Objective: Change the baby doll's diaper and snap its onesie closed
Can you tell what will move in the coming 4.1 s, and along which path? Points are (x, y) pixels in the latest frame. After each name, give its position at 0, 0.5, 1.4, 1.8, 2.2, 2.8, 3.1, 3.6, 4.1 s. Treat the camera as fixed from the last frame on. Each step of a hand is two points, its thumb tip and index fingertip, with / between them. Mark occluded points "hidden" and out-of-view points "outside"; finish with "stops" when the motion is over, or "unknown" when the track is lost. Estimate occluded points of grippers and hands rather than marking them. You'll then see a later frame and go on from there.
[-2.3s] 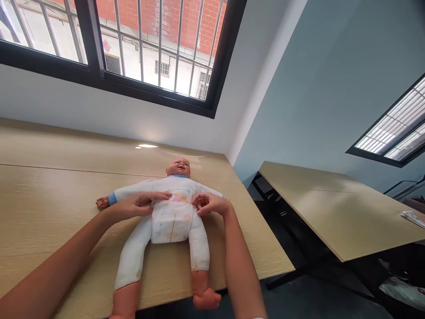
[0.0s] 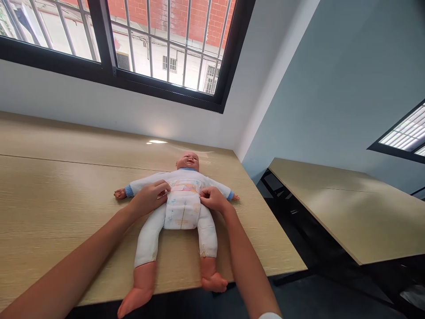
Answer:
left hand: (166, 195)/(169, 193) (165, 195)/(169, 193) (164, 193)/(163, 194) (165, 194)/(161, 195) (165, 194)/(159, 196) stops

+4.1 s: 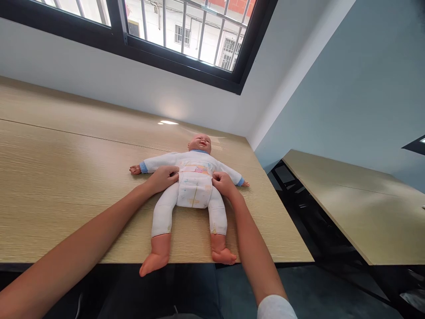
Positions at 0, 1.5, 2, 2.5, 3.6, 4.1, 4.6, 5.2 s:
white disposable diaper: (195, 189) (196, 188) (194, 192) (193, 189) (177, 207) (194, 243) (205, 284) (196, 276)
left hand: (178, 175)/(171, 178) (176, 169)/(172, 172) (198, 171)/(189, 177) (164, 164)/(166, 161) (188, 193)/(198, 173) (190, 180)/(189, 170) (191, 181)/(190, 171) (188, 187)/(187, 168)
right hand: (212, 180)/(218, 182) (216, 176)/(221, 179) (202, 172)/(209, 178) (207, 171)/(211, 177) (188, 227)/(179, 227) outside outside (182, 226)/(192, 218)

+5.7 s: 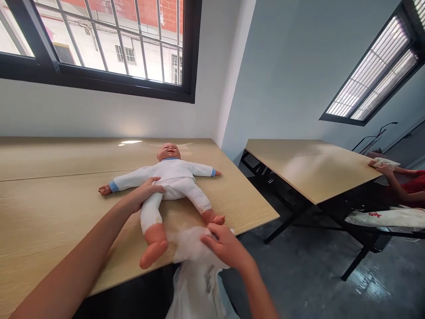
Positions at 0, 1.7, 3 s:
baby doll in white onesie: hidden (173, 179) (182, 172)
white disposable diaper: (198, 276) (255, 285) (233, 251)
right hand: (202, 238)/(209, 244) (274, 273)/(261, 261) (242, 223)/(236, 229)

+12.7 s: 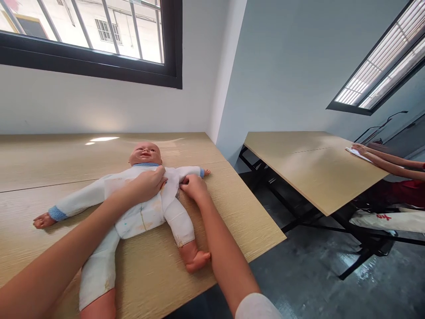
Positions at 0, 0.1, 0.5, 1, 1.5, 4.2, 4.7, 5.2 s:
left hand: (165, 177)/(162, 179) (168, 177)/(164, 177) (166, 179)/(167, 178) (170, 182)/(170, 187) (178, 188)/(178, 191) (105, 206)/(105, 206) (115, 225)/(120, 216) (111, 206)/(112, 211)
right hand: (181, 185)/(183, 185) (182, 186)/(183, 186) (181, 182)/(183, 181) (179, 192)/(183, 187) (177, 190)/(186, 184) (109, 196)/(118, 183) (106, 185)/(118, 182) (113, 191)/(117, 190)

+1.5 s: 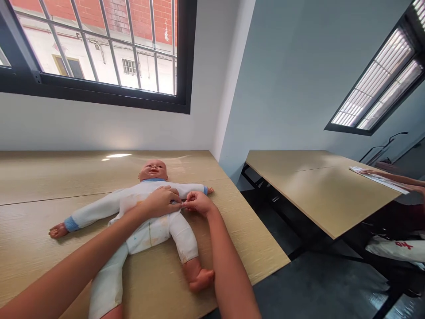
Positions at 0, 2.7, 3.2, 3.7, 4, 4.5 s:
left hand: (182, 204)/(182, 207) (114, 219)/(113, 219) (122, 238)/(126, 230) (121, 219)/(119, 224) (126, 223)/(120, 225) (121, 209)/(112, 216)
right hand: (181, 206)/(190, 200) (121, 209)/(128, 198) (119, 198)/(129, 197) (123, 205)/(126, 204) (125, 205)/(127, 204) (127, 203)/(123, 201)

